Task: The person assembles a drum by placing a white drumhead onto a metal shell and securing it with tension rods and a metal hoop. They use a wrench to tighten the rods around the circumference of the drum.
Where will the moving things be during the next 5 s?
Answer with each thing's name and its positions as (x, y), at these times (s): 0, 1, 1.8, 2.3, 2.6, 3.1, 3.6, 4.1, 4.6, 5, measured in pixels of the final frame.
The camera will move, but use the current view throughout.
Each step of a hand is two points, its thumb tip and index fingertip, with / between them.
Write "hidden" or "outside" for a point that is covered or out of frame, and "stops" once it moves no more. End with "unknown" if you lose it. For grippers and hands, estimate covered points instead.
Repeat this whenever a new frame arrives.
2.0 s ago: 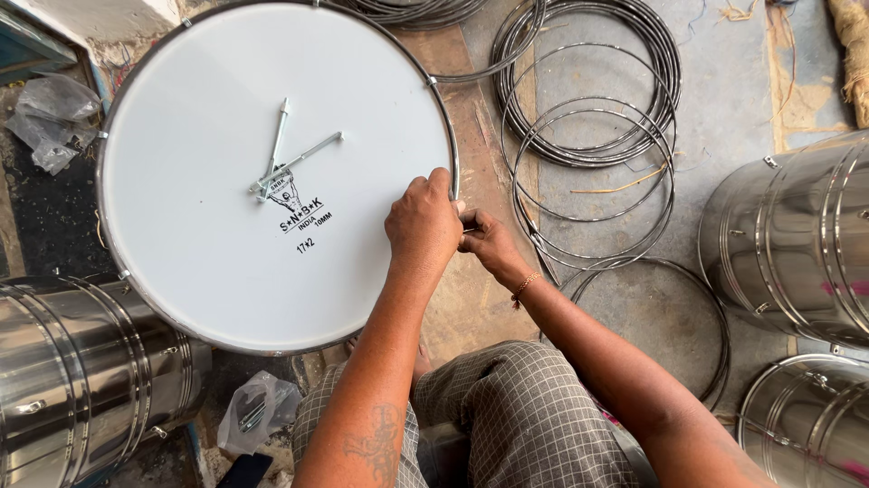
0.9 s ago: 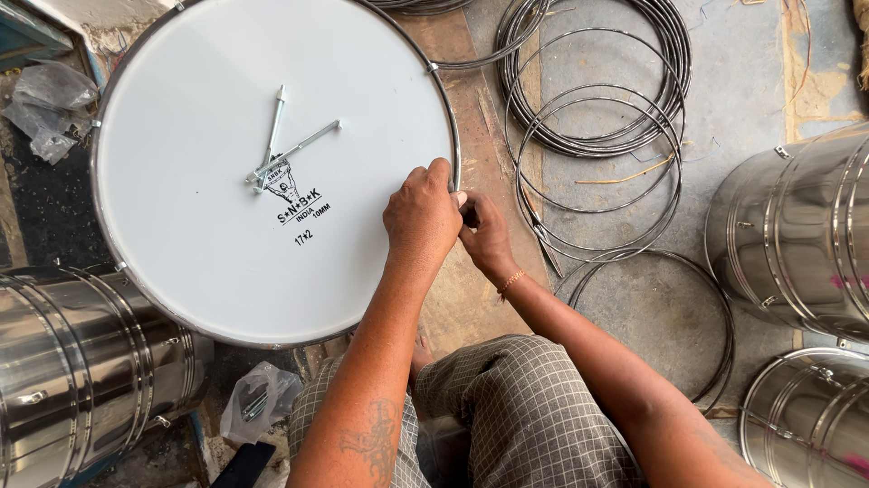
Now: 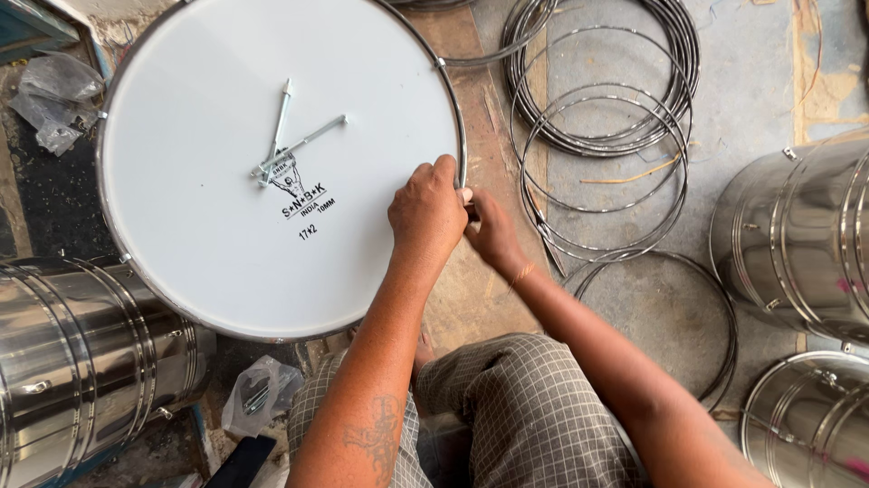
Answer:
drum with white drumhead: (281, 160) (281, 160) (277, 168) (272, 168) (268, 181) stops
silver hooked tension rod: (307, 141) (307, 141) (307, 141) (307, 141) (307, 141) (307, 141) (329, 138) (351, 161) (259, 147) (272, 149)
silver hooked tension rod: (280, 122) (280, 122) (280, 122) (280, 122) (280, 122) (280, 122) (267, 136) (227, 221) stops
left hand: (469, 193)/(449, 189) (466, 195)/(449, 186) (457, 194)/(453, 187) (459, 195)/(451, 189) (454, 195)/(450, 191) (459, 191)/(449, 189) (293, 183)/(267, 167) (346, 189)/(322, 185) (253, 154)/(254, 165) (262, 155)/(265, 168)
right hand: (462, 220)/(463, 192) (467, 223)/(481, 200) (461, 219)/(466, 206) (464, 222)/(468, 209) (463, 221)/(466, 209) (490, 205)/(489, 203) (326, 131)/(330, 124) (291, 145)/(295, 139) (348, 195)/(316, 169) (345, 200)/(315, 175)

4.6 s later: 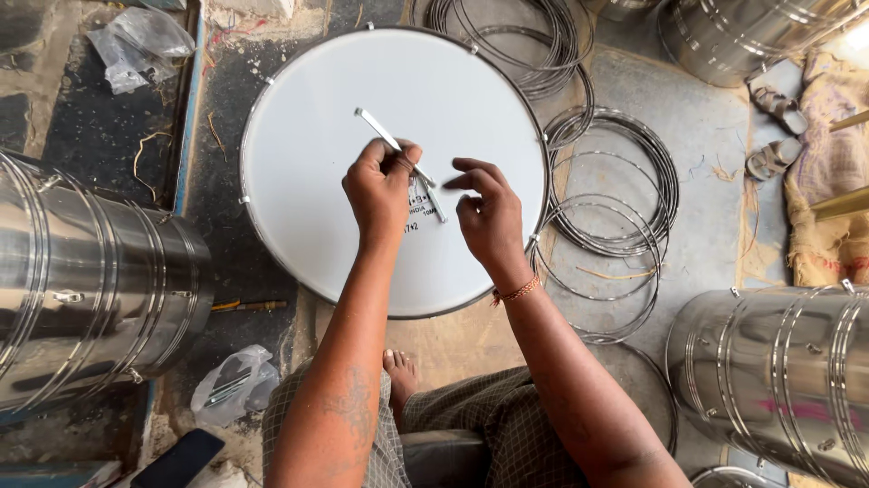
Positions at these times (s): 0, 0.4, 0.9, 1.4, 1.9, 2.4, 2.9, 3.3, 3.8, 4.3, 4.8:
drum with white drumhead: (394, 172) (394, 172) (394, 172) (394, 172) (394, 172) (394, 172) (394, 172) (377, 161) (381, 152) stops
silver hooked tension rod: (391, 141) (399, 146) (419, 158) (421, 154) (421, 159) (408, 152) (461, 157) (567, 180) (551, 152) (582, 186) (520, 245)
left hand: (418, 144)/(412, 152) (421, 147)/(416, 158) (443, 161)/(434, 169) (445, 162)/(436, 171) (448, 164)/(438, 171) (441, 153)/(433, 160) (410, 145)/(398, 151) (234, 153)/(214, 155) (247, 206)/(242, 220) (340, 210)/(316, 186) (503, 212)/(498, 199)
right hand: (466, 202)/(453, 173) (459, 205)/(445, 177) (428, 214)/(449, 198) (432, 211)/(443, 199) (428, 218)/(446, 205) (434, 222)/(448, 207) (468, 196)/(455, 176) (563, 191)/(562, 205) (541, 162)/(550, 176) (578, 206)/(572, 203) (515, 256)/(525, 253)

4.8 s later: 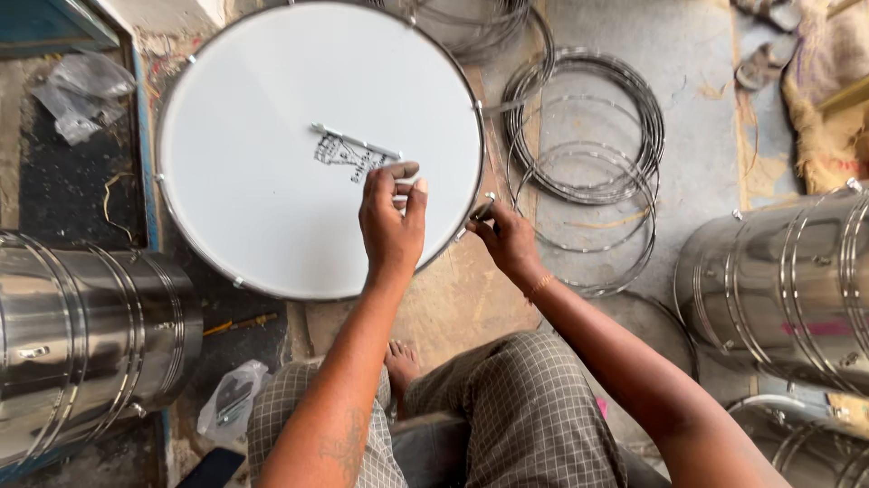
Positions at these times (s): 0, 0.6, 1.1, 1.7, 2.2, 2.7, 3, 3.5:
silver hooked tension rod: (481, 213) (462, 224) (470, 217) (471, 221) (475, 220) stops
left hand: (424, 184)/(417, 172) (453, 204)/(444, 203) (470, 220)/(458, 211) (475, 216)/(457, 209) stops
right hand: (469, 226)/(479, 220) (456, 237)/(467, 229) (484, 256)/(482, 250) (455, 248)/(463, 235) (453, 239)/(463, 229) (454, 243)/(464, 229) (455, 238)/(466, 229) (475, 231)/(482, 220)

